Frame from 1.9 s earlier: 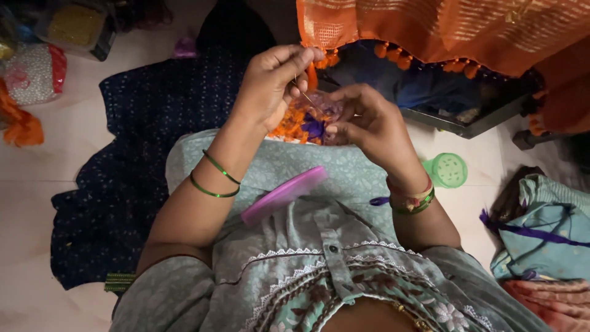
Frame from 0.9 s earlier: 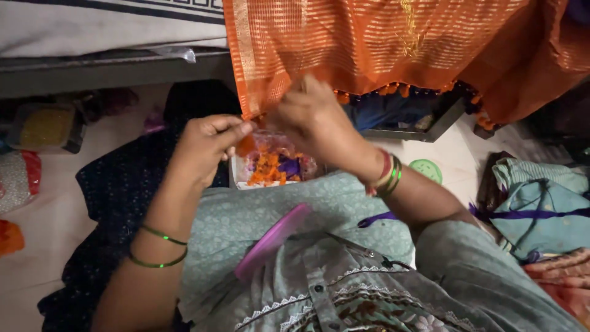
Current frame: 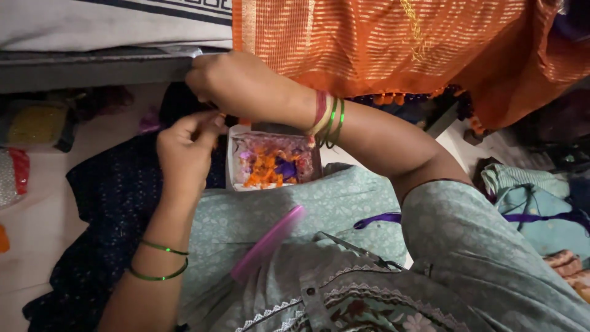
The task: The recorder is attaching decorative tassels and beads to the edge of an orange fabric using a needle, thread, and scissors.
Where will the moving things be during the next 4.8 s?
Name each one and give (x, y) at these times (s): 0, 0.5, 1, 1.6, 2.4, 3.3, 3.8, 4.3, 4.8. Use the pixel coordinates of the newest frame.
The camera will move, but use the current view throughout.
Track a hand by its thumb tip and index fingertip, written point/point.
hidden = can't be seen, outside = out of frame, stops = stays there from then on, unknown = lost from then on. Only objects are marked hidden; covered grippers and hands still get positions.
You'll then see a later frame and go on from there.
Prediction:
orange fabric with gold stripes: (392, 51) (390, 51) (386, 55) (387, 53) (358, 64) (396, 56) (379, 56) (377, 57) (377, 65)
orange thread tassel: (216, 134) (212, 133) (220, 137) (208, 141) (231, 122) (215, 132) (227, 135) (241, 138) (254, 142)
left hand: (220, 121)/(224, 114) (226, 124)/(223, 119) (230, 132)/(230, 127) (226, 135)/(219, 128) (240, 119)/(239, 114) (227, 128)/(223, 124) (241, 130)/(239, 127) (247, 141)/(240, 144) (243, 130)/(238, 133)
right hand: (204, 101)/(207, 94) (216, 109)/(215, 99) (253, 133)/(246, 123) (227, 128)/(215, 120) (256, 119)/(255, 107) (222, 113)/(216, 101) (250, 123)/(250, 117) (246, 125)/(245, 128) (253, 122)/(251, 126)

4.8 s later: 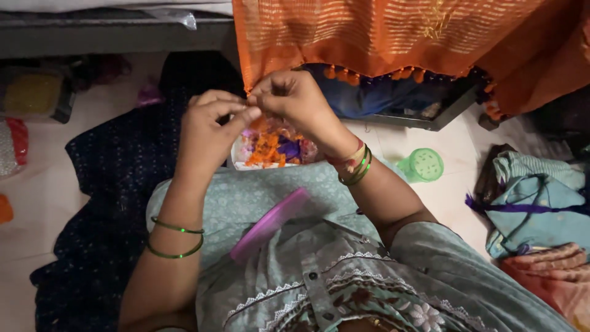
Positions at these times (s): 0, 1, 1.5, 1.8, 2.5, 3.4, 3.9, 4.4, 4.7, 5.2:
orange fabric with gold stripes: (401, 35) (411, 30) (404, 29) (401, 26) (405, 27) (408, 31) (400, 41) (396, 35) (413, 27) (406, 31)
left hand: (246, 105)/(241, 108) (247, 97)/(244, 89) (256, 112)/(252, 109) (254, 108)/(249, 104) (246, 105)/(241, 104) (253, 124)/(253, 119) (250, 111)/(250, 93) (235, 106)/(255, 82) (243, 110)/(249, 95) (234, 102)/(228, 105)
right hand: (258, 97)/(255, 100) (265, 93)/(264, 95) (256, 96)/(260, 96) (264, 103)/(266, 96) (256, 110)/(241, 91) (260, 98)/(258, 89) (266, 110)/(267, 111) (264, 110)/(265, 107) (269, 108)/(268, 107) (276, 111)/(256, 103)

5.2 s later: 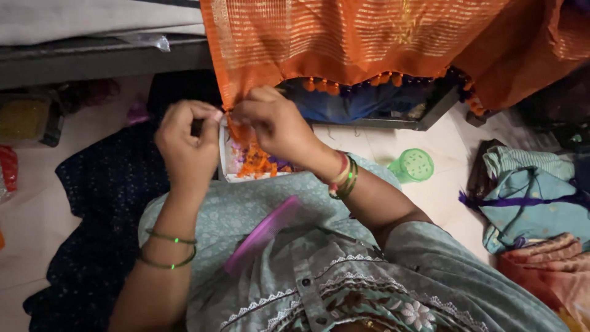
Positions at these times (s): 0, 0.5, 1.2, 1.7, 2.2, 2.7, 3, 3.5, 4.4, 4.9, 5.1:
orange fabric with gold stripes: (378, 39) (374, 38) (376, 37) (376, 43) (375, 43) (372, 42) (370, 42) (379, 41) (373, 53) (451, 64) (451, 64)
orange thread tassel: (239, 131) hidden hidden hidden (246, 125) (248, 128) (250, 122) (248, 116) (211, 89) (200, 86) (199, 84)
black-handled steel scissors: (358, 243) hidden hidden hidden hidden hidden hidden hidden (341, 241) (353, 247) (368, 253)
left hand: (218, 115)/(212, 118) (230, 122)/(224, 124) (237, 119)/(237, 116) (236, 116)/(230, 112) (244, 113)/(237, 113) (249, 115)/(240, 113) (248, 113)/(240, 110) (221, 104)/(216, 108) (213, 102)/(209, 103) (204, 95)/(198, 97) (203, 92)/(197, 93)
right hand: (260, 121)/(239, 115) (257, 113)/(252, 107) (251, 115)/(233, 88) (245, 116)/(238, 101) (263, 116)/(263, 107) (266, 111)/(266, 104) (258, 118)/(260, 110) (261, 104)/(267, 103) (355, 248)/(349, 234) (388, 271)/(370, 254) (389, 274)/(378, 260)

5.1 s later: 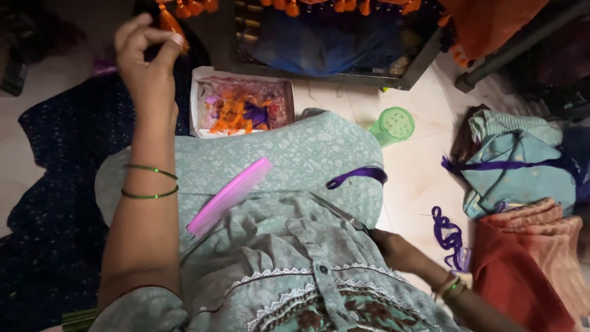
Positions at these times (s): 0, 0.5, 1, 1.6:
orange fabric with gold stripes: (479, 20) outside outside outside
orange thread tassel: (172, 28) (166, 24) (159, 19) (187, 15)
black-handled steel scissors: (355, 224) (299, 96) (254, 79) (296, 74)
left hand: (178, 39)/(171, 40) (154, 3)/(157, 8) (150, 30)/(143, 36) outside
right hand: (376, 245)/(366, 231) (318, 144)/(321, 140) (283, 116)/(291, 115) (316, 126)/(326, 114)

